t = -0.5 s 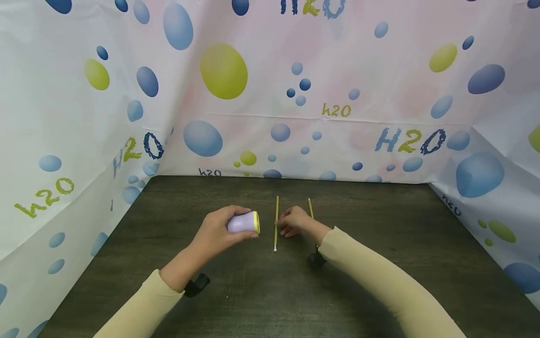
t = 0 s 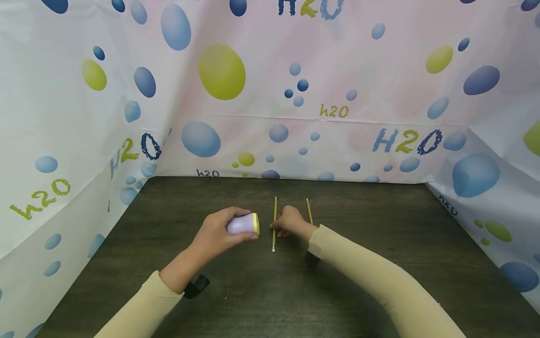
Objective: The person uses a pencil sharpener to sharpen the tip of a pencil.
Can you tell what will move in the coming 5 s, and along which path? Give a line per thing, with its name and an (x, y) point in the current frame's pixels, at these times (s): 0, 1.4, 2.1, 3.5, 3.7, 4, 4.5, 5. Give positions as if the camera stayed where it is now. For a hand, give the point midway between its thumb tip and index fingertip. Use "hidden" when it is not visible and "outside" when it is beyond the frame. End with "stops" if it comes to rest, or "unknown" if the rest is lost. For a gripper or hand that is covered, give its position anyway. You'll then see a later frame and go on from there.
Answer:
lavender pencil sharpener with yellow cap: (243, 224) (240, 220) (243, 217) (266, 227) (274, 239) (269, 224) (271, 227) (272, 223)
yellow striped pencil: (275, 224) (288, 221) (296, 223) (306, 228) (311, 244) (307, 227) stops
left hand: (251, 227) (248, 221) (251, 219) (277, 231) (281, 239) (279, 227) stops
right hand: (273, 227) (284, 217) (299, 229) (311, 232) (316, 250) (310, 231) (323, 223) (318, 236)

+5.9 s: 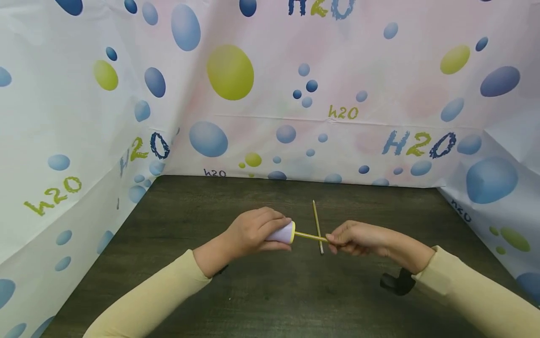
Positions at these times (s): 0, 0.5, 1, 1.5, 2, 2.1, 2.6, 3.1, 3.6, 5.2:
yellow striped pencil: (319, 238) (316, 221) (318, 240) (315, 230) (317, 239) (317, 234) (314, 229) (317, 239) (315, 227) hidden
left hand: (288, 233) (284, 220) (289, 236) (284, 230) (288, 234) (287, 232) (284, 228) (289, 236) (285, 226) (294, 240)
right hand: (328, 245) (332, 216) (330, 245) (330, 226) (329, 246) (327, 244) (330, 223) (327, 246) (330, 223) unknown

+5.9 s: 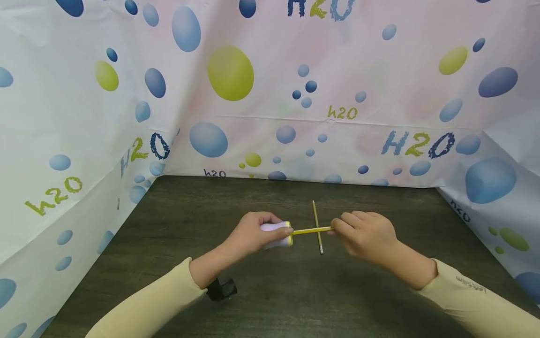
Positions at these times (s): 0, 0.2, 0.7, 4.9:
right hand: (332, 231) (330, 248) (326, 233) (322, 233)

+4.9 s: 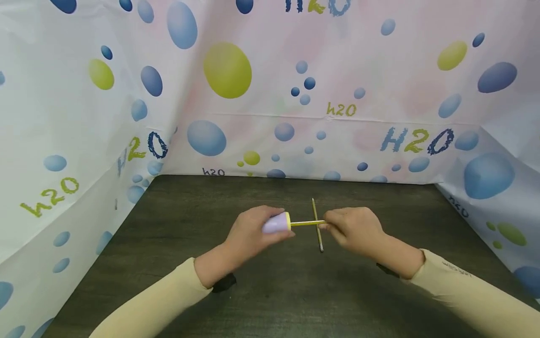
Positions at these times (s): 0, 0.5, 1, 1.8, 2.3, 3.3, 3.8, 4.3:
lavender pencil sharpener with yellow cap: (277, 223) (277, 233) (281, 234) (272, 223) (268, 222) (266, 221) (277, 226) (275, 222)
yellow striped pencil: (315, 223) (315, 224) (316, 238) (314, 229) (314, 229) (317, 227) (315, 228) (315, 222)
left hand: (290, 231) (288, 228) (292, 238) (283, 227) (278, 225) (277, 224) (288, 231) (288, 225)
right hand: (322, 231) (321, 223) (322, 249) (321, 236) (324, 236) (327, 234) (320, 236) (324, 226)

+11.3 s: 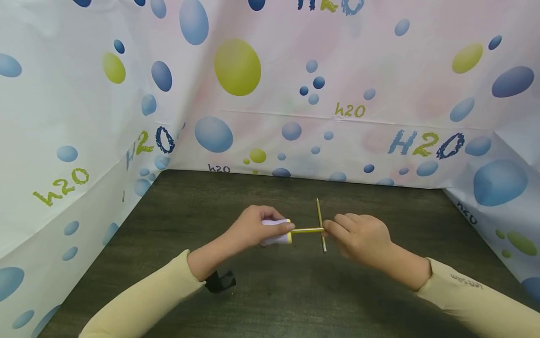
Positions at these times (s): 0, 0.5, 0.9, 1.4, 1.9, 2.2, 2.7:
lavender pencil sharpener with yellow cap: (277, 232) (278, 228) (278, 230) (280, 228) (273, 224) (270, 224) (268, 223)
right hand: (322, 229) (318, 238) (325, 230) (324, 236) (329, 234) stops

